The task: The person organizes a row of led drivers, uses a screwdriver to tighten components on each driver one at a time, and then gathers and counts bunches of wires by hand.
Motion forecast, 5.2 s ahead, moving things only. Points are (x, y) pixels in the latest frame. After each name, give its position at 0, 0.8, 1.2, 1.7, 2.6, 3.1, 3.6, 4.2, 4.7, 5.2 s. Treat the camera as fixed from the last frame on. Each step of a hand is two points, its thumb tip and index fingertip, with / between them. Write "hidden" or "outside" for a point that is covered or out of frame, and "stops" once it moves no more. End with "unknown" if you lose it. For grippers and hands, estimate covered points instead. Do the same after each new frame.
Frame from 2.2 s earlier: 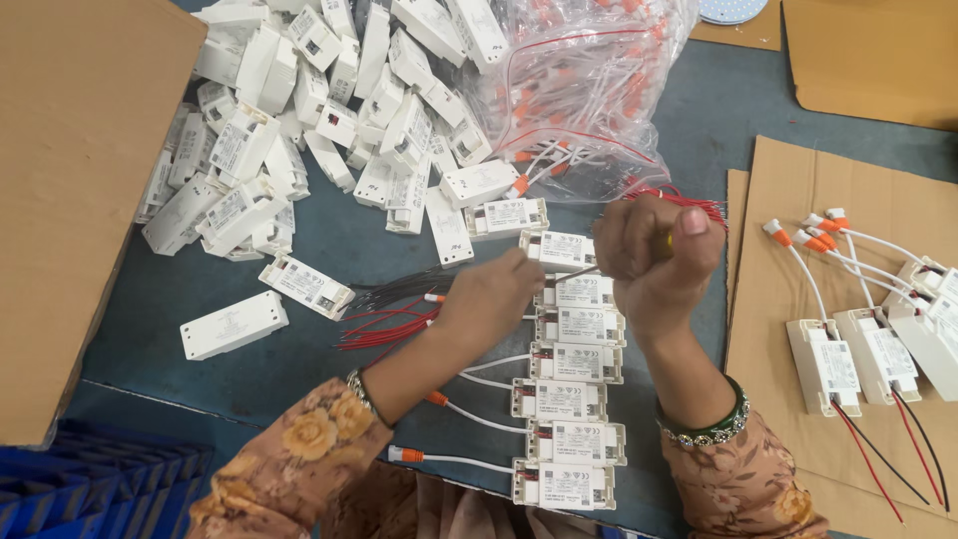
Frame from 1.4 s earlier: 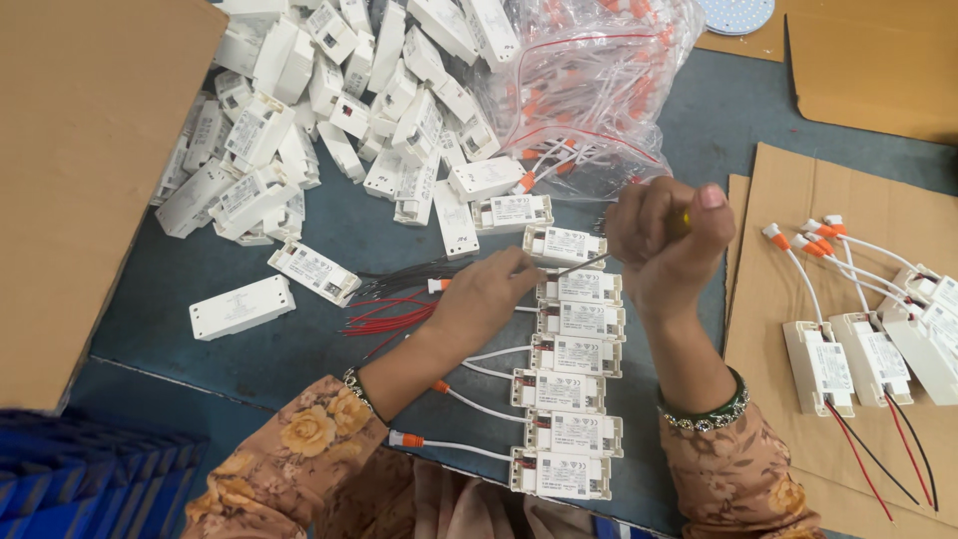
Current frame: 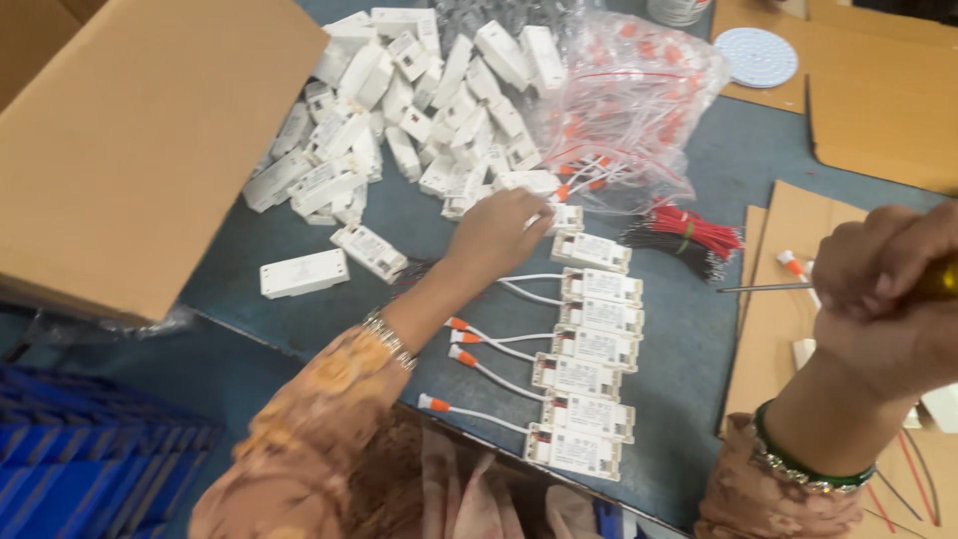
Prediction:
yellow-handled screwdriver: (868, 281) (646, 211) (592, 245) (578, 254) (612, 232) (679, 190) (642, 181) (621, 185) (608, 184) (602, 185)
white cable with orange connector: (548, 207) (508, 270) (488, 293) (503, 267) (524, 232) (499, 239) stops
left hand: (547, 222)/(544, 216) (502, 282)/(500, 276) (477, 313)/(475, 300) (505, 275)/(507, 269) (539, 225)/(539, 227) (553, 238)/(544, 240) (555, 239)/(545, 241) stops
right hand: outside/(891, 293) (604, 211)/(601, 208) (536, 260)/(539, 249) (525, 267)/(531, 256) (564, 236)/(568, 235) (752, 121)/(705, 185) (700, 125)/(666, 181) (670, 130)/(646, 183) (639, 142)/(628, 193) (635, 145)/(625, 196)

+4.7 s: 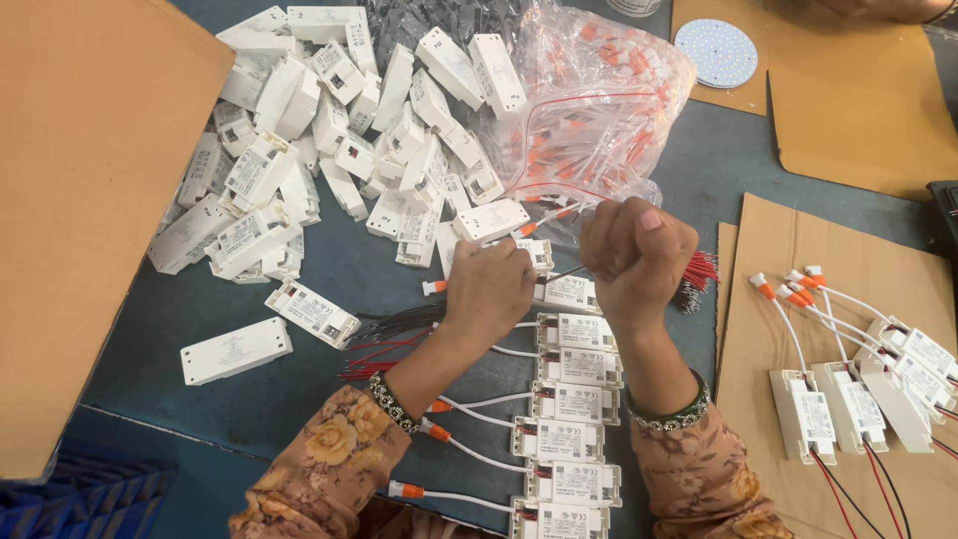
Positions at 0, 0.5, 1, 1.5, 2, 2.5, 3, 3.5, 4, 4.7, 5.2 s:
yellow-handled screwdriver: (606, 258) (600, 260) (635, 248) (630, 251) (624, 252) (613, 257) (622, 269) (615, 268) (628, 270) stops
white cable with orange connector: (470, 286) (471, 286) (475, 286) (474, 286) (472, 292) (474, 294) (497, 290) hidden hidden (521, 301) hidden
left hand: (534, 271)/(526, 273) (535, 274)/(528, 276) (537, 277)/(531, 278) (539, 281)/(531, 279) (537, 279)/(529, 279) (541, 281)/(533, 275) (541, 279)/(535, 277) (542, 289)/(533, 284) (539, 280)/(540, 283) (537, 306)/(534, 287) (541, 292)/(531, 288)
right hand: (651, 215)/(629, 263) (646, 221)/(626, 268) (706, 205)/(665, 259) (699, 207)/(665, 259) (684, 206)/(649, 260) (670, 206)/(642, 257) (677, 210)/(644, 263) (664, 214)/(636, 266) (666, 227)/(630, 273) (679, 215)/(646, 266) (676, 217)/(642, 268)

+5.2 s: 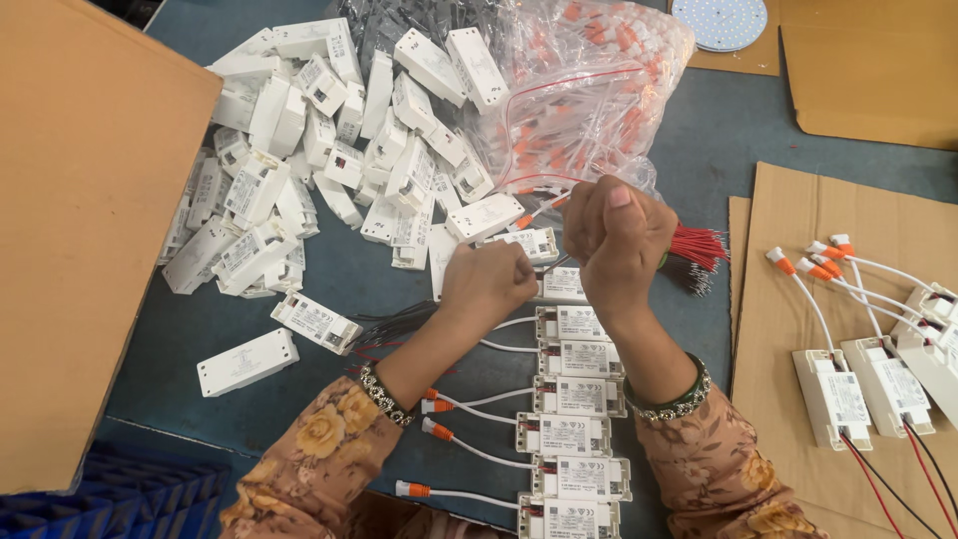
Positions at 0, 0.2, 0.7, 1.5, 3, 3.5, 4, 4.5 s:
yellow-handled screwdriver: (584, 249) (590, 246) (599, 249) (596, 254) (607, 260) (839, 437) (739, 412) (741, 414)
white cable with orange connector: hidden hidden hidden (511, 285) (481, 297) (492, 298) (458, 327) (458, 327)
left hand: (532, 280)/(523, 277) (537, 283)/(524, 280) (536, 271)/(525, 270) (525, 291)/(528, 280) (529, 278)/(529, 276) (491, 319)/(489, 284) (418, 432)/(417, 395) (481, 343)/(480, 294)
right hand: (622, 187)/(605, 244) (625, 191)/(606, 246) (624, 189)/(607, 245) (630, 191)/(607, 244) (649, 193)/(626, 247) outside/(837, 481) (647, 382)/(663, 359) outside/(582, 505)

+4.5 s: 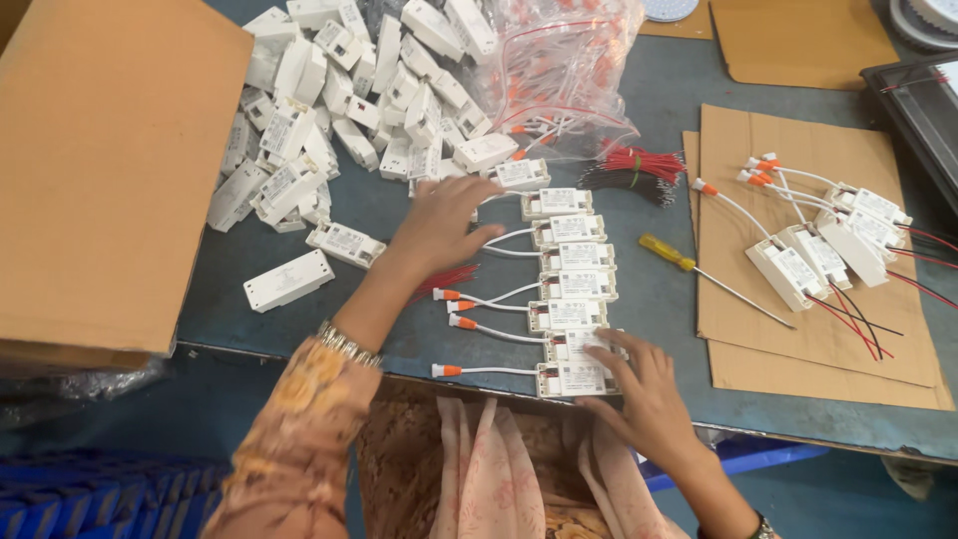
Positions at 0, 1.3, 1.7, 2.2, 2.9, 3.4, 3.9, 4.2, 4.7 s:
white LED driver: (557, 202) (556, 250) (500, 301) (474, 349) (479, 346) (472, 338) (479, 327) (484, 328) (506, 339)
white LED driver: (569, 229) (577, 268) (529, 305) (503, 332) (505, 323) (493, 308) (497, 302) (503, 302) (529, 313)
white LED driver: (578, 256) (601, 287) (560, 308) (530, 317) (532, 310) (517, 288) (520, 284) (525, 285) (551, 296)
white LED driver: (578, 284) (623, 311) (591, 318) (560, 312) (560, 304) (542, 278) (544, 273) (549, 272) (574, 283)
white LED driver: (569, 314) (633, 342) (620, 340) (595, 318) (596, 311) (575, 275) (578, 269) (575, 259) (571, 230)
white LED driver: (576, 346) (666, 356) (653, 334) (618, 299) (623, 299) (616, 288) (624, 288) (616, 269) (610, 232)
white LED driver: (576, 380) (678, 396) (684, 356) (633, 264) (639, 269) (604, 231) (615, 225) (615, 225) (635, 222)
white cable with orange connector: (491, 198) (490, 290) (474, 373) (475, 437) (479, 432) (477, 425) (493, 406) (493, 408) (506, 429)
left hand: (498, 233)/(497, 192) (531, 246)/(551, 228) (477, 314)/(505, 286) (460, 374)/(487, 343) (462, 364)/(485, 339) (460, 357)/(478, 325) (458, 348)/(479, 317) (466, 347)/(485, 317) (495, 357)/(515, 327)
right hand: (581, 404)/(589, 348) (685, 426)/(714, 372) (661, 399)/(687, 355) (622, 317)/(635, 253) (607, 358)/(642, 281) (597, 317)/(614, 238) (631, 367)/(649, 355) (659, 334)/(662, 321) (647, 303)/(662, 281)

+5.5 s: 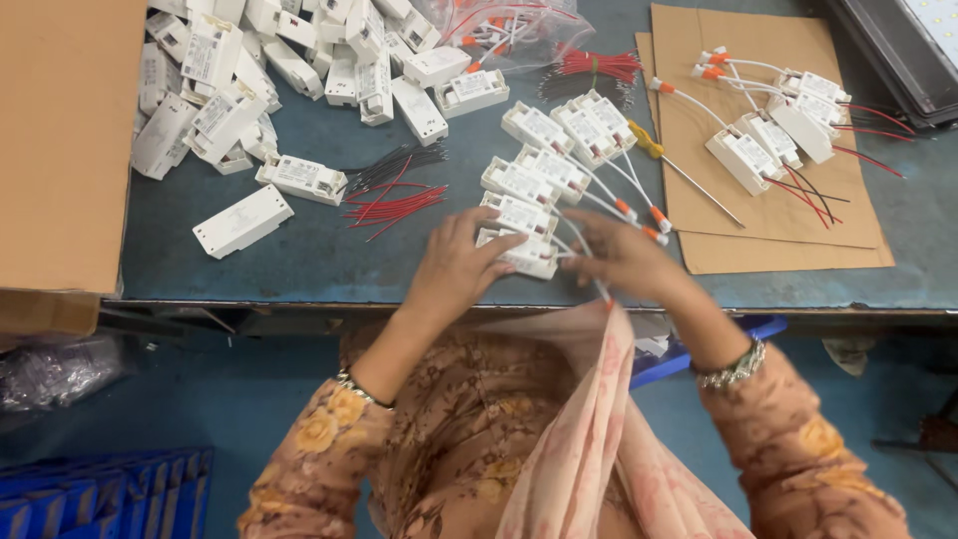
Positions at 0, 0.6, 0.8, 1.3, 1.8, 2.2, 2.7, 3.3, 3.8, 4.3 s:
white LED driver: (519, 252) (541, 255) (552, 259) (548, 249) (531, 254) (531, 254) (531, 254) (530, 262) (553, 260) (548, 270)
white LED driver: (518, 216) (534, 215) (534, 215) (534, 223) (523, 227) (527, 240) (516, 238) (525, 239) (541, 239) (543, 248)
white LED driver: (519, 184) (529, 177) (529, 177) (528, 183) (527, 192) (534, 210) (525, 210) (532, 208) (540, 208) (547, 214)
white LED driver: (552, 171) (564, 164) (564, 164) (564, 164) (557, 174) (555, 184) (552, 191) (552, 191) (553, 182) (550, 182)
white LED driver: (537, 130) (537, 130) (537, 130) (537, 130) (537, 130) (523, 134) (529, 135) (552, 158) (550, 152) (549, 150)
white LED driver: (582, 133) (582, 133) (582, 133) (588, 138) (582, 139) (547, 127) (543, 124) (540, 130) (542, 129) (548, 128)
white LED driver: (606, 121) (606, 121) (606, 121) (614, 125) (605, 122) (567, 110) (559, 104) stops
white cable with orange connector: (587, 273) (605, 246) (625, 247) (623, 263) (623, 263) (623, 263) (623, 263) (623, 263) (637, 257) (626, 274)
left hand: (510, 271)/(521, 233) (471, 382)/(471, 368) (402, 421)/(417, 371) (538, 284)/(559, 229) (562, 237)/(556, 165) (553, 247)/(557, 186) (512, 133)/(494, 114) (518, 312)/(546, 239) (567, 287)/(558, 219) (507, 164)/(511, 145)
right hand: (569, 267)/(560, 215) (587, 260)/(585, 208) (608, 280)/(606, 231) (599, 174)/(615, 128) (596, 173)/(603, 129) (570, 157)/(567, 114) (573, 192)/(581, 120) (542, 163)/(543, 99) (553, 136)/(554, 83) (603, 165)/(582, 137)

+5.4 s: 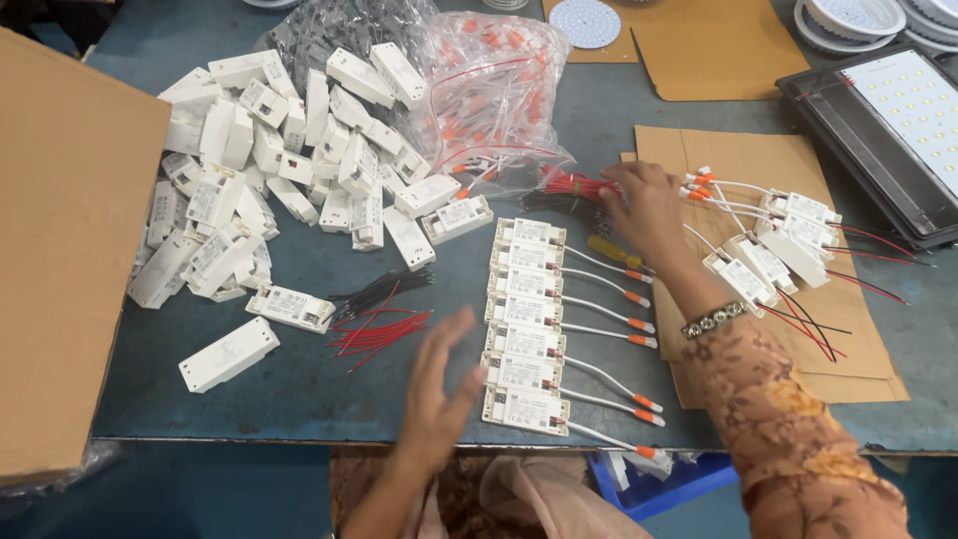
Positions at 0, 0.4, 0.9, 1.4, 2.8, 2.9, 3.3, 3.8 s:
yellow-handled screwdriver: (636, 262) (636, 262) (636, 262) (636, 262) (646, 271) (644, 272) (715, 280) (622, 362)
bunch of loose red wires: (380, 332) (380, 332) (380, 332) (390, 327) (395, 329) (397, 333) (398, 291) (462, 380)
left hand: (483, 373)/(465, 322) (482, 387)/(472, 357) (437, 364)/(431, 345) (391, 345)/(375, 312) (395, 336)/(386, 327) (396, 335)/(387, 325) (403, 297)/(403, 290) (475, 392)/(469, 376)
right hand: (600, 195)/(602, 175) (584, 195)/(591, 181) (599, 191)/(605, 176) (615, 236)/(616, 209) (604, 247)/(612, 226) (609, 246)/(615, 225) (797, 242)/(769, 224) (770, 354)/(686, 353)

